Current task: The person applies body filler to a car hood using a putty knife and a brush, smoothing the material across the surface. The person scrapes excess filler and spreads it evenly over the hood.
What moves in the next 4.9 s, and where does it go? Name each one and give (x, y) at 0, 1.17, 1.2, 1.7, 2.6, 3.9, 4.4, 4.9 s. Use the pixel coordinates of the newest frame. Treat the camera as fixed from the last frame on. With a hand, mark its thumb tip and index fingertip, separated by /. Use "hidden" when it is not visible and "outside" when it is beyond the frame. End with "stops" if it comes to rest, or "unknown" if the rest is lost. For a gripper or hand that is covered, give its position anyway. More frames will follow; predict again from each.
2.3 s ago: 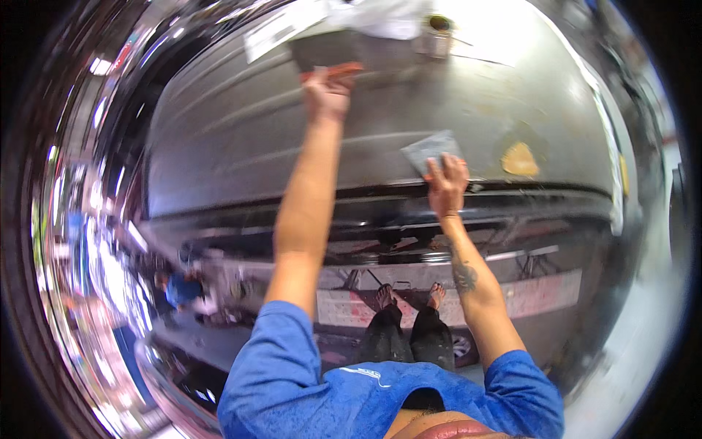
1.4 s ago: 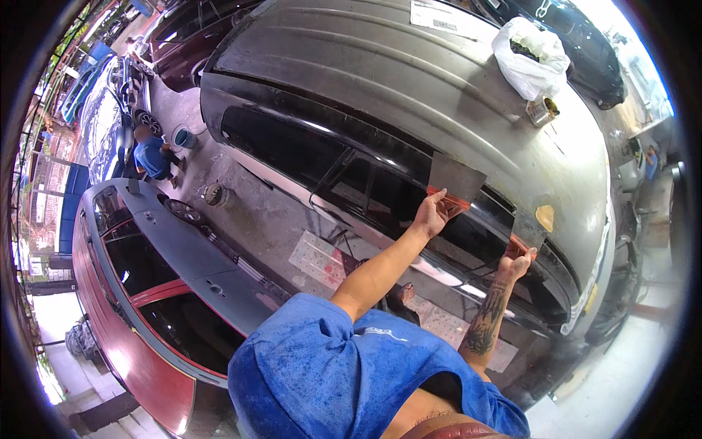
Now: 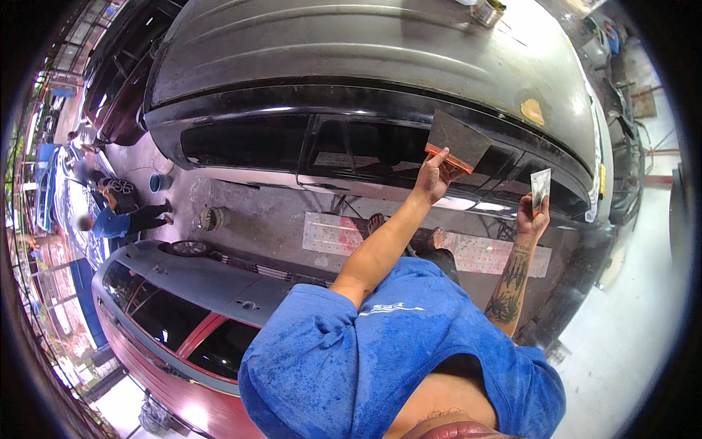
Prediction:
metal putty scraper with orange grip: (456, 143) (421, 223) (420, 223) (407, 225) (380, 221) (359, 216) (361, 218) (371, 225)
metal putty scraper with orange grip: (540, 189) (457, 76) (456, 75) (404, 62) (327, 50) (293, 44) (283, 44) (279, 42)
left hand: (445, 150)/(449, 147) (410, 231)/(409, 222) (409, 232)/(407, 223) (396, 235)/(394, 225) (370, 233)/(368, 224) (352, 230)/(351, 221) (354, 232)/(353, 223) (366, 237)/(365, 231)
right hand: (547, 196)/(543, 191) (459, 77)/(462, 74) (457, 76)/(460, 73) (405, 64)/(409, 60) (325, 48)/(330, 42) (294, 46)/(298, 39) (285, 45)/(289, 39) (281, 45)/(287, 36)

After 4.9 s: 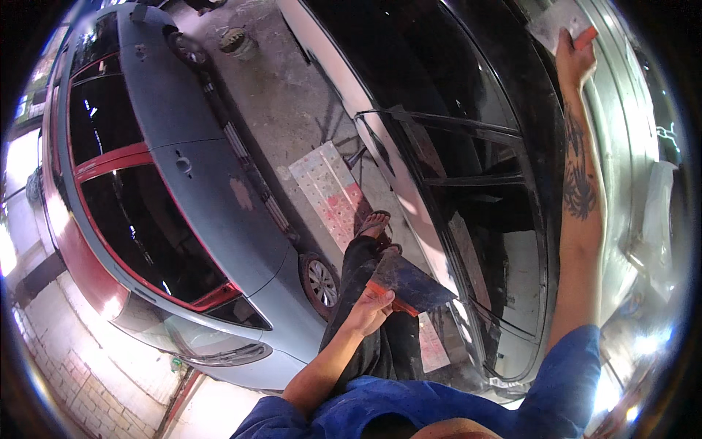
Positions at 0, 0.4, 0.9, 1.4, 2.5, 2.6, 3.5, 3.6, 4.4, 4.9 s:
metal putty scraper with orange grip: (408, 284) (400, 270) (424, 184) (543, 109) hidden hidden hidden hidden (568, 59) (564, 66)
metal putty scraper with orange grip: (562, 24) (554, 32) (538, 3) outside outside outside hidden hidden hidden hidden
left hand: (390, 290)/(394, 280) (379, 284)/(386, 282) (402, 199)/(406, 185) (539, 93)/(534, 60) (558, 50)/(561, 44) (558, 44)/(559, 34) (559, 58)/(562, 50) (559, 56)/(561, 47) (562, 53)/(559, 24) (558, 55)/(560, 35)
right hand: (562, 29)/(572, 34) (553, 37)/(576, 31) (540, 6)/(549, 11) outside outside outside unknown

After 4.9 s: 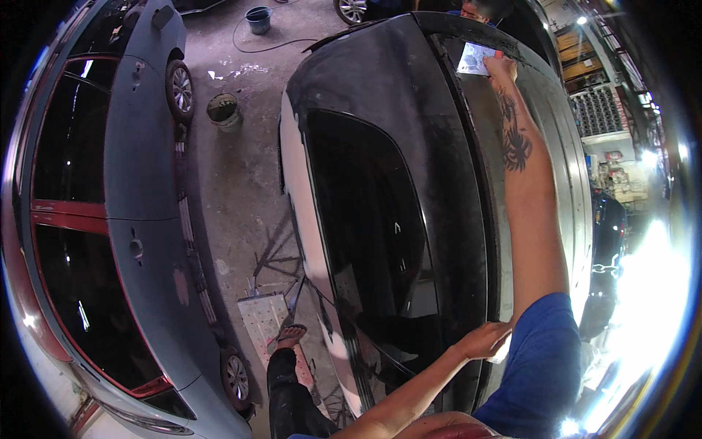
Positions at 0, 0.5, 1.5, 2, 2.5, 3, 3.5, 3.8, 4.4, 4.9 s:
metal putty scraper with orange grip: (501, 348) (504, 342) (495, 332) (495, 325) (501, 380) (487, 376) (489, 382) (490, 389) (486, 402) (486, 401)
metal putty scraper with orange grip: (478, 59) (461, 53) (508, 281) (513, 395) (480, 415) (476, 420) (458, 424) (474, 415) outside outside
left hand: (503, 337)/(516, 319) (504, 343)/(514, 328) (494, 315)/(505, 313) (503, 315)/(513, 293) (505, 379)/(507, 366) (490, 377)/(487, 367) (489, 384)/(489, 375) (490, 389)/(492, 380) (486, 403)/(489, 393) (486, 404)/(492, 397)
right hand: (484, 55)/(493, 58) (465, 43)/(471, 31) (510, 278)/(506, 252) (512, 399)/(515, 401) (470, 425)/(481, 419) (466, 426)/(479, 419) (447, 429)/(458, 425) (462, 420)/(477, 416) outside outside

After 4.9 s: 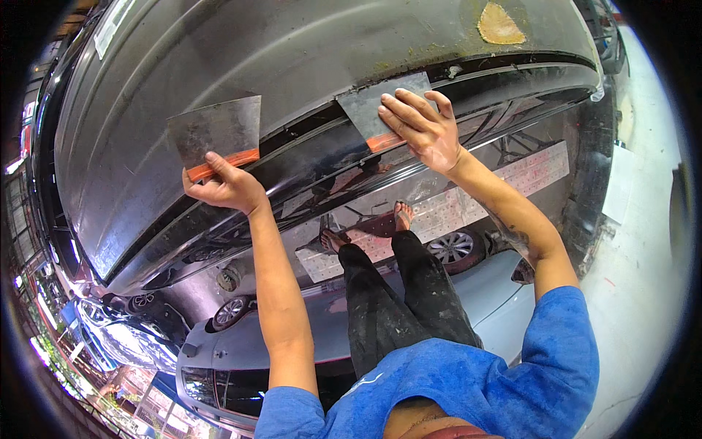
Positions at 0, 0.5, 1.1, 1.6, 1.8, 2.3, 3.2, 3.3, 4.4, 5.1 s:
metal putty scraper with orange grip: (217, 136) (214, 138) (209, 140) (208, 138) (208, 139) (207, 138) (187, 147) (184, 149) (190, 146) (206, 154)
metal putty scraper with orange grip: (386, 110) (395, 103) (371, 100) (436, 30) (492, 35) (466, 45) (500, 38) (503, 37) (451, 43) (421, 42)
left hand: (208, 153)/(189, 164) (202, 158)/(185, 169) (201, 159)/(185, 171) (200, 159)/(182, 172) (199, 158)/(182, 172) (198, 157)/(180, 174) (175, 172)/(171, 185) (172, 175)/(169, 187) (182, 164)/(172, 180) (191, 159)/(180, 173)
right hand: (404, 132)/(386, 109) (404, 126)/(392, 101) (389, 111)/(375, 91) (465, 50)/(453, 33) (497, 30)/(496, 27) (481, 35)/(474, 33) (491, 55)/(496, 49) (495, 55)/(500, 49) (438, 54)/(443, 50) (410, 62)/(412, 54)

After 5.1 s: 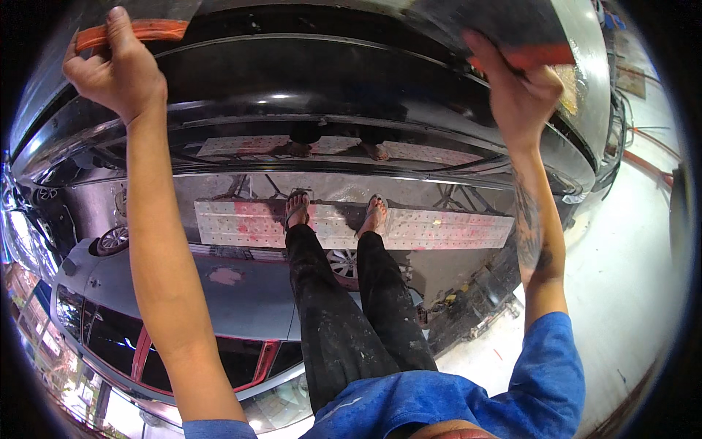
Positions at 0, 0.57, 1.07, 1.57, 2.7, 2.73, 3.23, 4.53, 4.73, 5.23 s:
metal putty scraper with orange grip: (137, 18) (140, 19) (156, 0) outside outside outside outside (458, 20) (495, 50) (509, 62)
metal putty scraper with orange grip: (499, 30) (404, 5) (565, 101) (382, 62) (472, 32) (486, 36) (463, 37) (582, 124) (567, 128) (563, 109)
left hand: (116, 13)/(95, 31) (124, 7)/(94, 29) (128, 14)/(102, 34) (130, 14)/(101, 33) (129, 8)/(95, 30) (130, 8)/(96, 30) (132, 6)/(98, 29) outside (491, 18)/outside (512, 41)/(493, 23)
right hand: (470, 40)/(477, 34) outside/(438, 3) (556, 114)/(558, 79) (413, 96)/(402, 52) (502, 51)/(497, 25) (504, 49)/(500, 28) (504, 50)/(504, 38) (586, 126)/(585, 124) (573, 128)/(576, 125) (571, 114)/(571, 113)

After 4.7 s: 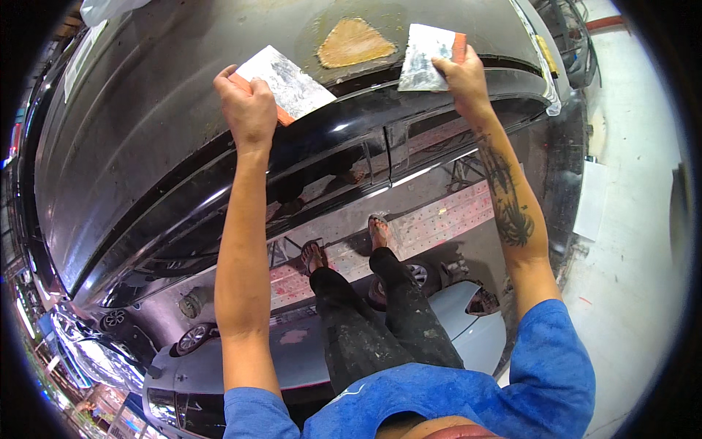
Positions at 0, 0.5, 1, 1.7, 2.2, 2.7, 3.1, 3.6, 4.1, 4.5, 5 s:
metal putty scraper with orange grip: (281, 86) (315, 71) (279, 86) (300, 70) (321, 83) (317, 65) (308, 58) (260, 93) (264, 88) (267, 85) (268, 81)
metal putty scraper with orange grip: (431, 59) (407, 49) (412, 52) (401, 38) (394, 49) (388, 39) (380, 35) (380, 19) (379, 41) (384, 19) (371, 48)
left hand: (251, 77)/(232, 69) (295, 60)/(277, 61) (270, 83)/(246, 77) (281, 69)/(259, 44) (301, 69)/(273, 48) (302, 63)/(272, 45) (294, 52)/(271, 31) (252, 92)/(222, 98) (263, 93)/(229, 106) (270, 91)/(234, 104) (271, 86)/(233, 101)
right hand: (433, 54)/(441, 46) (415, 47)/(424, 42) (415, 50)/(417, 47) (414, 39)/(409, 27) (402, 46)/(397, 40) (397, 38)/(393, 31) (389, 32)/(388, 30) (389, 19)/(382, 12) (387, 26)/(384, 20) (388, 24)/(389, 23) (372, 38)/(371, 35)

